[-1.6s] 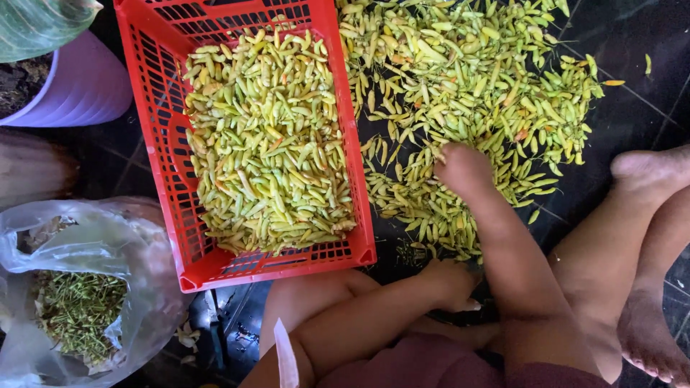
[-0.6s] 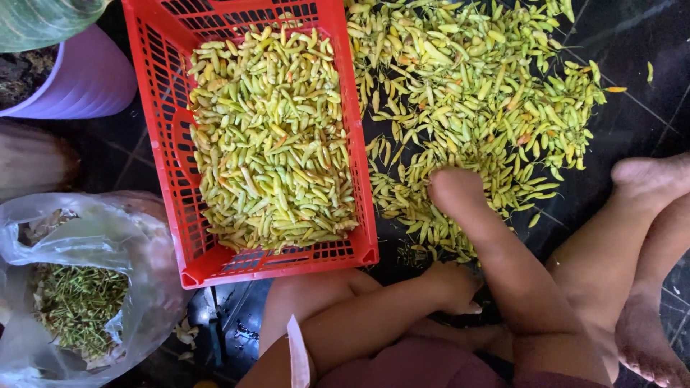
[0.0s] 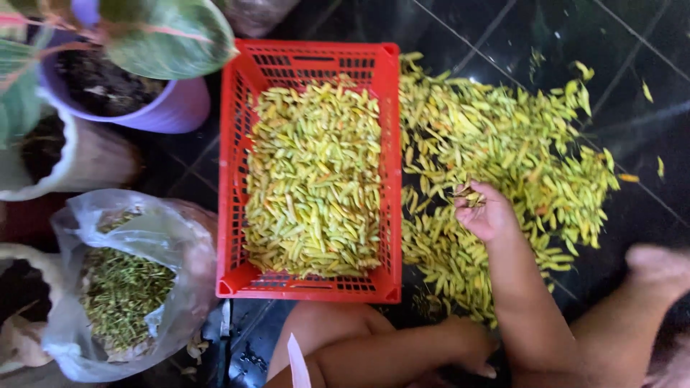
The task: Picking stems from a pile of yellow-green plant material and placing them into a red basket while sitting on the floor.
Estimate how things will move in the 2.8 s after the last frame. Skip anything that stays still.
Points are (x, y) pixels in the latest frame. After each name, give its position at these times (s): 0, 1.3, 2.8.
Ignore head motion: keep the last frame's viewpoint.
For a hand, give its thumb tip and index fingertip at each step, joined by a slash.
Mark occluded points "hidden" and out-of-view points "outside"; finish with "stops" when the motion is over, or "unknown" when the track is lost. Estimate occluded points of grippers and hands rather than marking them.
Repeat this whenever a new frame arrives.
right hand: (469, 183)/(469, 183) (478, 126)/(481, 117) (474, 150)/(469, 157)

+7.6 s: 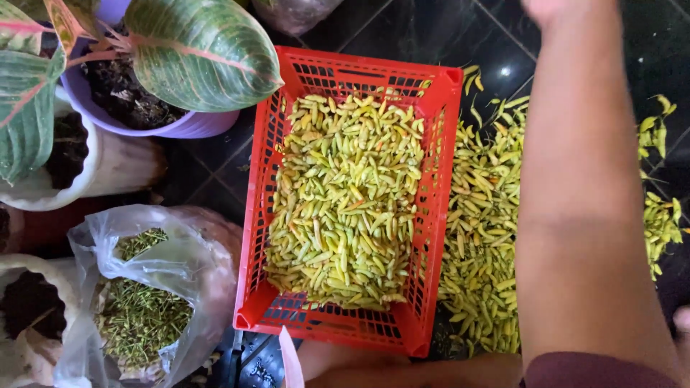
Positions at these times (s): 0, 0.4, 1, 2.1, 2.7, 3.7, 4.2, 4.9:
small bunch of chili stems and pieces: hidden hidden hidden hidden hidden (470, 246) (524, 227) hidden

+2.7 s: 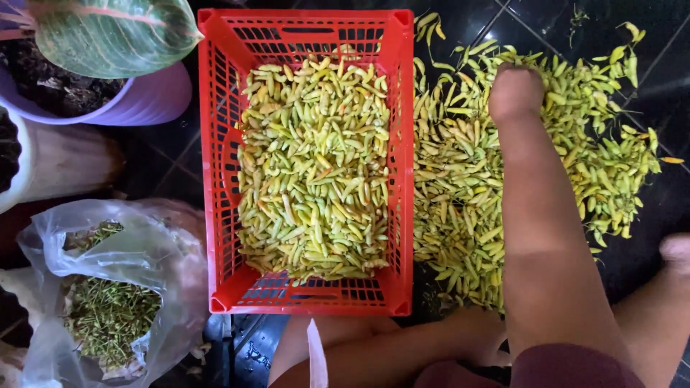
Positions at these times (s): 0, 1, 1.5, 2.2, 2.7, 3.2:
small bunch of chili stems and pieces: hidden (440, 199) (485, 169) hidden hidden hidden
left hand: (518, 364)/(510, 334) (519, 374)/(512, 345) (521, 375)/(516, 348) (516, 370)/(507, 343) (505, 362)/(486, 341) (494, 353)/(481, 339)
right hand: (515, 95)/(512, 75) (495, 161)/(503, 169) (487, 163)/(481, 154) (448, 127)/(455, 146) (540, 325)/(544, 317) (531, 313)/(534, 300)

